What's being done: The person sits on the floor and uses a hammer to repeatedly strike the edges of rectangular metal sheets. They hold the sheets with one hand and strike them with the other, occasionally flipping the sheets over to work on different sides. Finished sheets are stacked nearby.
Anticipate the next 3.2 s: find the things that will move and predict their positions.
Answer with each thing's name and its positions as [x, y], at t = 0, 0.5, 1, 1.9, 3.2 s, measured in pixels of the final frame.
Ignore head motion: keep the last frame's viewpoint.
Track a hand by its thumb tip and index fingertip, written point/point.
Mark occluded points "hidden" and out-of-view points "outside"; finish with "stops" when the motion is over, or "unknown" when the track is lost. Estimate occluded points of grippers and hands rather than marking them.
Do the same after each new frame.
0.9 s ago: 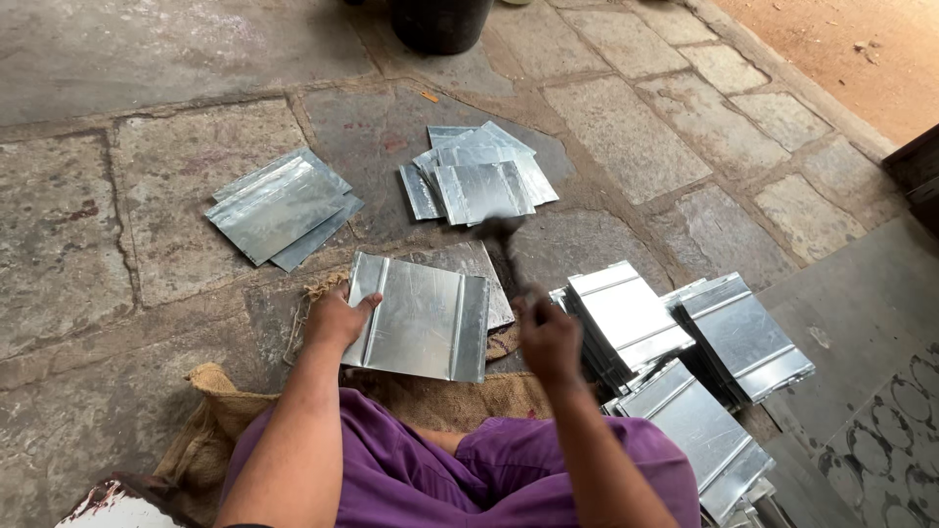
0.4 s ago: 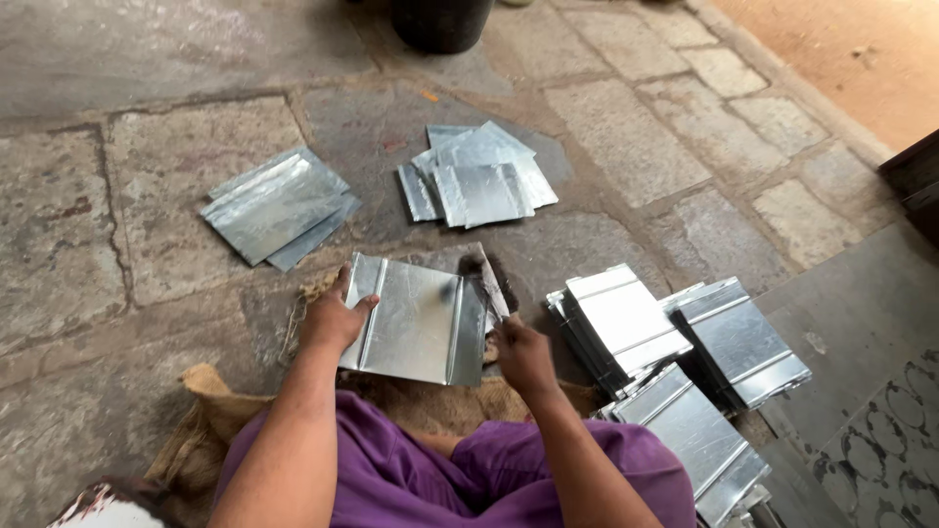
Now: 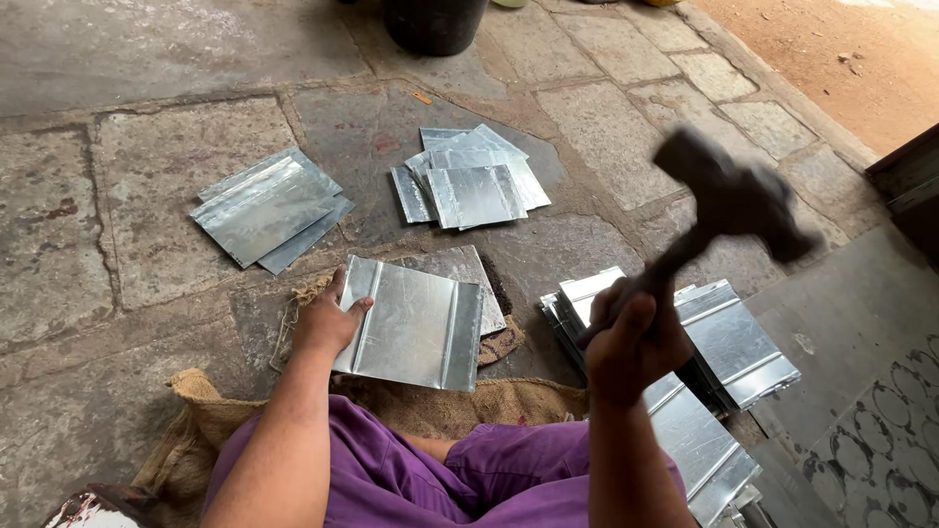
dark metal hammer: [704, 227] [619, 205] [519, 253] [760, 306] [730, 316]
right hand: [619, 310]/[604, 302] [592, 293]/[576, 299] [532, 311]/[530, 311] [622, 341]/[630, 313] [603, 350]/[616, 326]

